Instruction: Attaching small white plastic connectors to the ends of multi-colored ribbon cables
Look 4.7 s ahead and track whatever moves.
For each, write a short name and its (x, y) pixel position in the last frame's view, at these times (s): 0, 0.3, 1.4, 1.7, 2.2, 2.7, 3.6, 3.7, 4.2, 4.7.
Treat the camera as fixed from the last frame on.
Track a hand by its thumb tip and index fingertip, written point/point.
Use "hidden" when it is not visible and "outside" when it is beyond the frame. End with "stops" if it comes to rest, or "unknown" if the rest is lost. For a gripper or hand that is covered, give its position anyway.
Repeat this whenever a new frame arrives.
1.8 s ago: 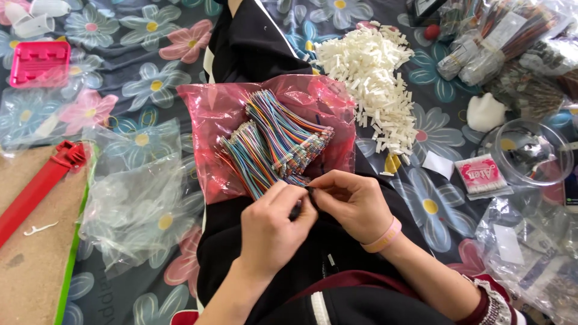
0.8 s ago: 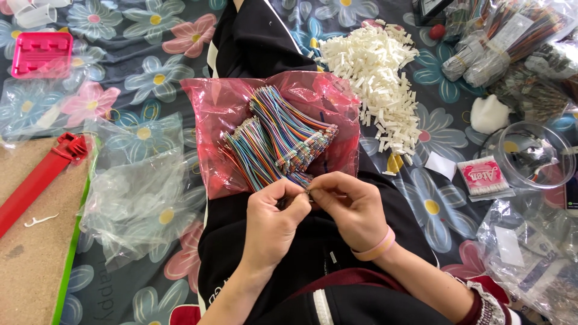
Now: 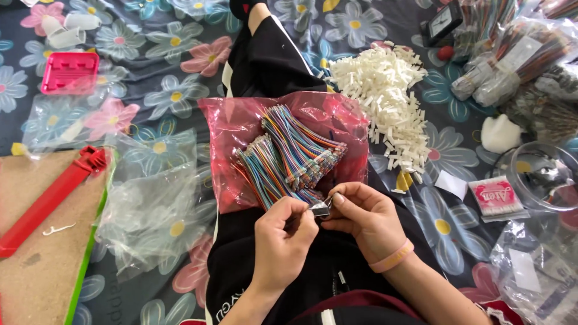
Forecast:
small black plastic gadget: (321, 208) (319, 207) (319, 198) (319, 205) (323, 210) (323, 210) (333, 208) (331, 214) (314, 204) (310, 199)
right hand: (335, 198)/(333, 195) (339, 196)/(337, 192) (329, 201)/(326, 185) (325, 206)/(319, 188) (331, 208)/(325, 197) (331, 210)/(324, 199) (336, 201)/(330, 201) (337, 199)/(334, 198) (323, 207)/(321, 208) (318, 214)/(313, 210)

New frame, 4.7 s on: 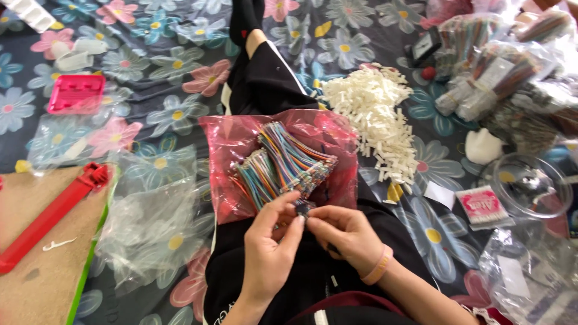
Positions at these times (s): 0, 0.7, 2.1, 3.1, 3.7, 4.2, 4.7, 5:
small black plastic gadget: (302, 209) (311, 213) (309, 224) (307, 222) (309, 227) (311, 224) (308, 220) (306, 222)
left hand: (301, 220)/(300, 198) (309, 222)/(305, 209) (303, 221)/(305, 224) (308, 220)/(310, 219) (308, 223)/(305, 235) (307, 220)/(309, 233) (311, 223)/(313, 223) (310, 224)/(307, 240)

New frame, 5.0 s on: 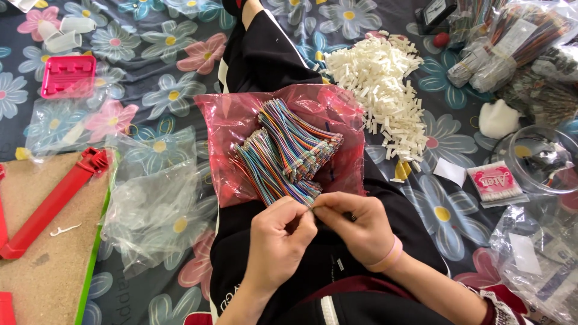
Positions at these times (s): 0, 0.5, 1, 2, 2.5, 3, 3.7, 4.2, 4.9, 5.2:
small black plastic gadget: (308, 210) (317, 205) (314, 205) (325, 208) (329, 209) (336, 208) (325, 200) (325, 198) (326, 204) (325, 204)
left hand: (311, 212)/(309, 229) (316, 206)/(320, 221) (314, 209)/(311, 228) (323, 212)/(324, 226) (326, 217)/(324, 233) (333, 223)/(331, 237) (328, 215)/(323, 222) (318, 204)/(320, 201) stops
right hand: (318, 211)/(314, 209) (324, 201)/(320, 200) (320, 205)/(316, 206) (327, 197)/(327, 196) (334, 190)/(333, 191) (341, 184)/(341, 185) (338, 188)/(334, 186) (333, 191)/(326, 187) (325, 200)/(316, 185) (324, 200)/(313, 184)

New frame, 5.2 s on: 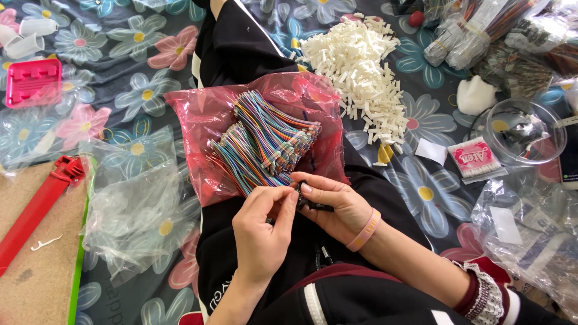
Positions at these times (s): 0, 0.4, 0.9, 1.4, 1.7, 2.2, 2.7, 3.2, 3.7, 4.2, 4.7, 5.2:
small black plastic gadget: (303, 195) (301, 194) (316, 209) (311, 191) (310, 195) (304, 201) (259, 184) (261, 183) (259, 185) (260, 184) stops
left hand: (293, 195)/(295, 194) (286, 194)/(287, 192) (328, 214)/(316, 201) (305, 204)/(306, 200) (302, 202)/(299, 183) (293, 200)/(297, 187) (250, 188)/(251, 183) (260, 188)/(260, 184) stops
right hand: (304, 191)/(293, 176) (301, 197)/(294, 186) (307, 189)/(291, 172) (321, 166)/(287, 171) (321, 164)/(283, 177) (328, 160)/(282, 177) (301, 218)/(270, 185) (299, 212)/(296, 232) (280, 196)/(269, 221) (287, 205)/(262, 202) unknown

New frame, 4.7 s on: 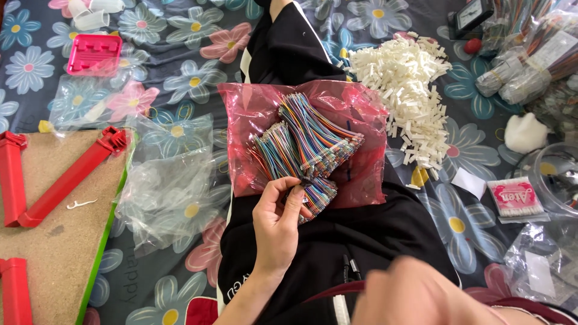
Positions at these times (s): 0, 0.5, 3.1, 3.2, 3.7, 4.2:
small black plastic gadget: (304, 183) (302, 186) (322, 198) (325, 205) (350, 224) (378, 244)
left hand: (299, 189)/(300, 186) (301, 190)/(300, 185) (320, 201)/(320, 197) (326, 204)/(325, 203) (370, 238)/(380, 226) (343, 213)/(349, 200)

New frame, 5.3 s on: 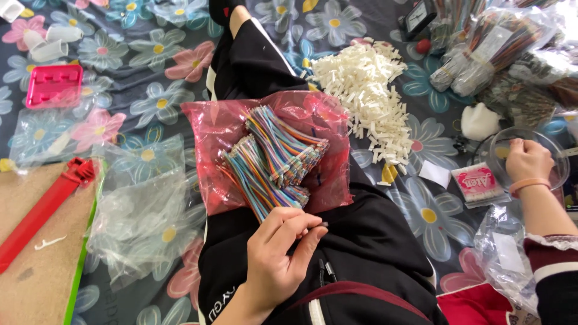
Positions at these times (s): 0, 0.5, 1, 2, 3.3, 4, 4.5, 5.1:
small black plastic gadget: (461, 144) (461, 144) (474, 145) (504, 146) hidden hidden hidden hidden
pink plastic bag: (271, 151) (271, 151) (271, 151) (271, 151) (272, 151) (281, 168) stops
bundle of multi-colored wires: (284, 144) (284, 144) (284, 144) (284, 144) (284, 144) (285, 162) (292, 161) (305, 163)
bundle of multi-colored wires: (256, 177) (256, 177) (256, 177) (256, 177) (256, 177) (266, 205) (270, 197) (271, 190)
left hand: (321, 229)/(319, 221) (330, 233)/(328, 225) (342, 240)/(340, 231) (363, 258)/(360, 240) (223, 188)/(205, 170) (250, 210)/(247, 182) (278, 171)/(282, 179) (277, 180)/(273, 176)
right hand: (515, 139)/(514, 154) (461, 148)/(462, 141) (465, 155)/(461, 151) (505, 151)/(502, 143) (335, 186)/(323, 166) (293, 151)/(282, 131) (264, 154)/(304, 162) (290, 168)/(305, 163)

